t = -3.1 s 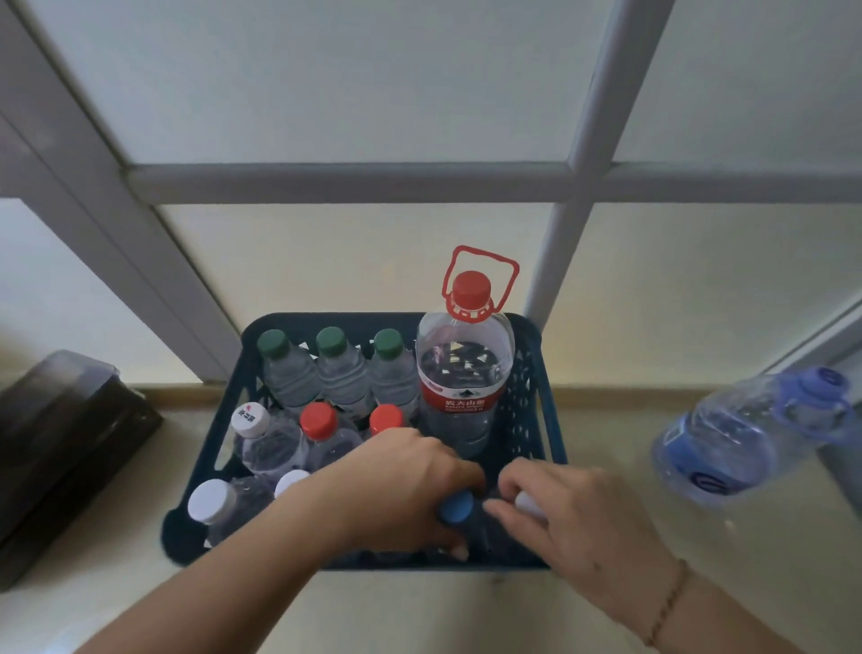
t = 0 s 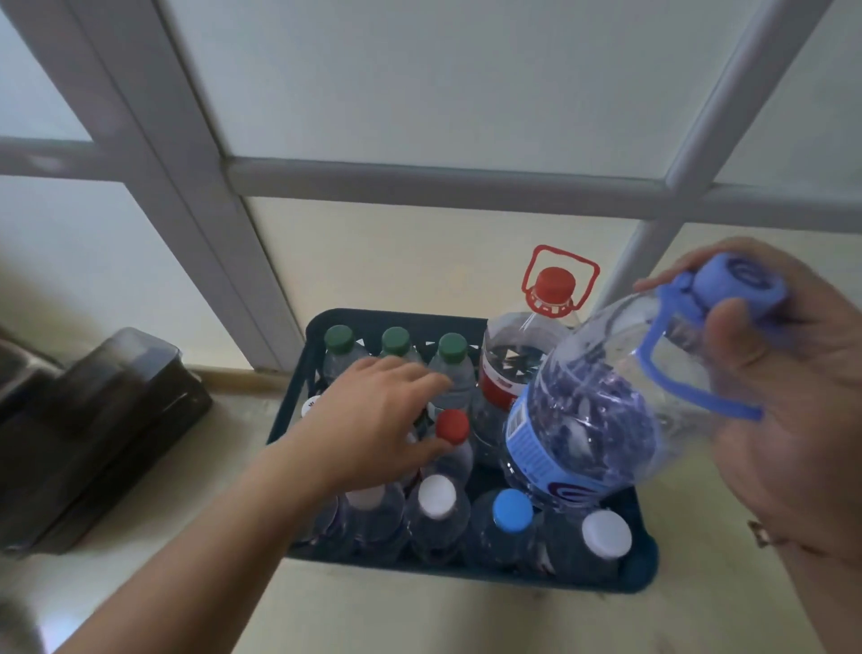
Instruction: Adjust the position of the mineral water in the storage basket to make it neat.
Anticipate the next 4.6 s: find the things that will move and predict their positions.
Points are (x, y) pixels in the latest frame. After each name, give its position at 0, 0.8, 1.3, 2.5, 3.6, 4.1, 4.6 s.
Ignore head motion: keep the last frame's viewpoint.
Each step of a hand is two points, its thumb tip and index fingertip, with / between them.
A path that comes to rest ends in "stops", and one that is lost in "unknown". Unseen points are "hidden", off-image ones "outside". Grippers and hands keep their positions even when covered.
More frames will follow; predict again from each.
large water bottle with blue cap and handle: hidden (566, 420) (567, 418) hidden (748, 511) stops
small bottle with blue cap: (502, 530) (502, 530) (502, 530) (502, 530) (531, 432) (239, 558) (50, 639)
small bottle with white cap and red-white label: (582, 543) (582, 543) (582, 543) (582, 543) (582, 543) (570, 533) (118, 538)

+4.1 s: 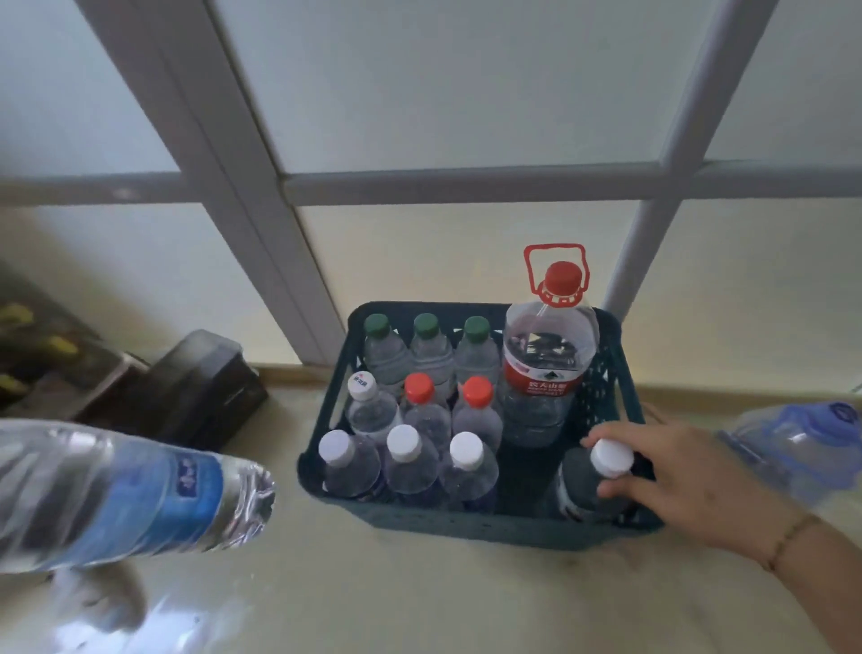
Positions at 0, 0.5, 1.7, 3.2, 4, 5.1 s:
large water bottle with blue cap and handle: (797, 452) (797, 452) (797, 452) outside (581, 469) (540, 473)
small bottle with blue cap: (311, 478) (162, 557) (172, 562) stops
small bottle with white cap and red-white label: (593, 483) (266, 380) (253, 531) stops
small bottle with printed white cap: (372, 409) (372, 409) (372, 409) (372, 409) (372, 409) (378, 383)
small bottle with red cap: (424, 411) (424, 411) (424, 411) (424, 411) (424, 411) (423, 385)
right hand: (594, 498)/(584, 458) (202, 240)/(239, 163) (238, 570)/(222, 481) outside (574, 464)/(564, 423) (419, 390)/(429, 358)

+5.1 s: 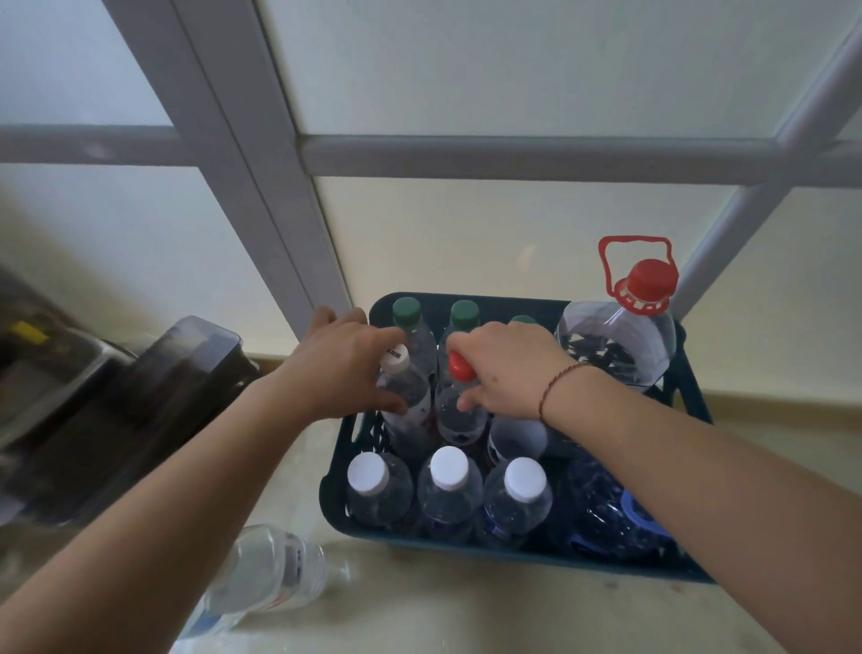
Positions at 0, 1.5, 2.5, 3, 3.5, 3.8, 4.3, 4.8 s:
small bottle with white cap and red-white label: (263, 572) (263, 572) (263, 572) (263, 572) (217, 601) (227, 592) (321, 448) (372, 458)
small bottle with white cap and dark blue label: (379, 491) (388, 461) (385, 456) stops
small bottle with white cap and dark blue label: (450, 491) (445, 467) (463, 475) (447, 473) stops
small bottle with white cap and dark blue label: (516, 502) (516, 502) (519, 477) (503, 485) (496, 495) stops
left hand: (416, 411)/(404, 358) (388, 474)/(386, 433) (466, 473)/(474, 438) (308, 482)/(307, 408) (215, 636)/(204, 556) (219, 596)/(203, 533) (288, 455)/(287, 304) (352, 465)/(359, 355)
right hand: (453, 401)/(465, 365) (431, 457)/(441, 418) (509, 470)/(539, 444) (479, 487)/(503, 434) (188, 593)/(187, 550) (204, 573)/(188, 531) (261, 319)/(244, 220) (347, 396)/(334, 328)

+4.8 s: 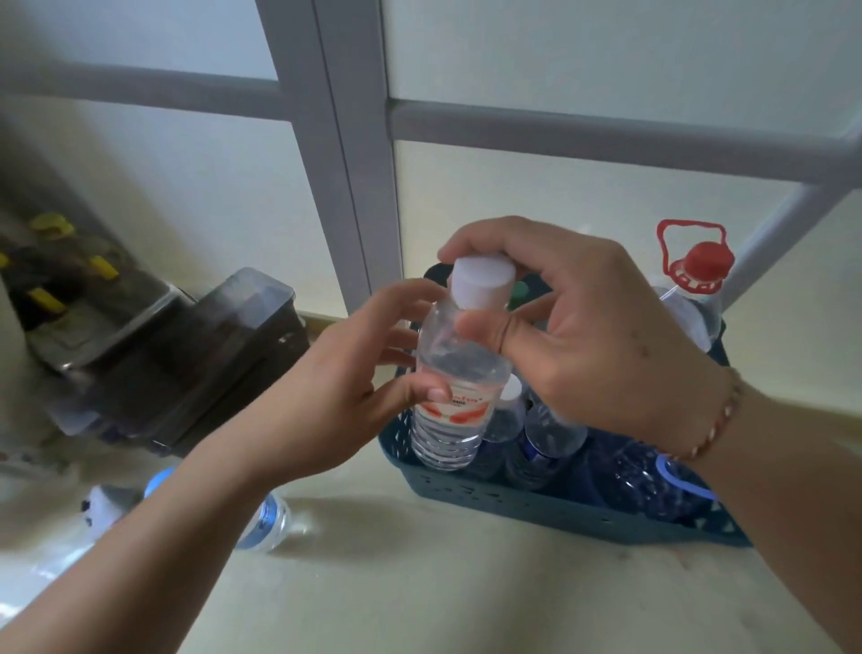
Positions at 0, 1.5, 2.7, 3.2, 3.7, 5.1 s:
small bottle with blue cap: (236, 512) (236, 512) (236, 512) (200, 511) (632, 335) (571, 451)
small bottle with white cap and red-white label: (461, 378) (468, 449) (483, 452) stops
left hand: (453, 374)/(446, 295) (485, 457)/(466, 423) (202, 447)/(144, 391) (261, 533)/(232, 502) (636, 437)/(586, 307) (524, 470)/(516, 382)
right hand: (455, 315)/(444, 259) (447, 350)/(438, 335) (466, 358)/(467, 319) (185, 500)/(174, 458) (663, 198)/(642, 142) (514, 399)/(516, 350)

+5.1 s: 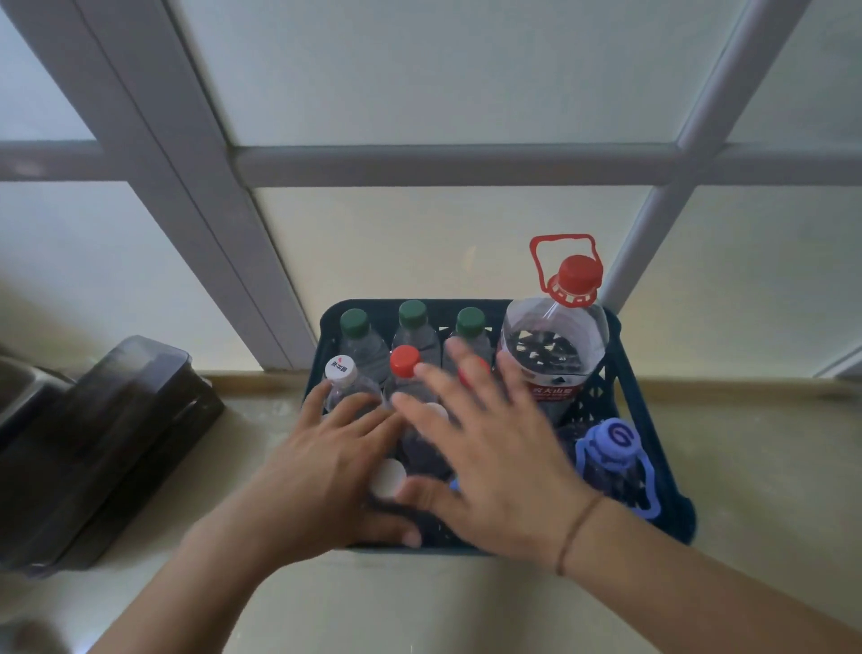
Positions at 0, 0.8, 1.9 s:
small bottle with blue cap: (458, 496) (458, 496) (459, 514)
left hand: (427, 527)/(420, 423) (445, 422)/(438, 406) (405, 535)/(378, 486)
right hand: (396, 458)/(409, 393) (473, 436)/(486, 416) (446, 556)/(483, 517)

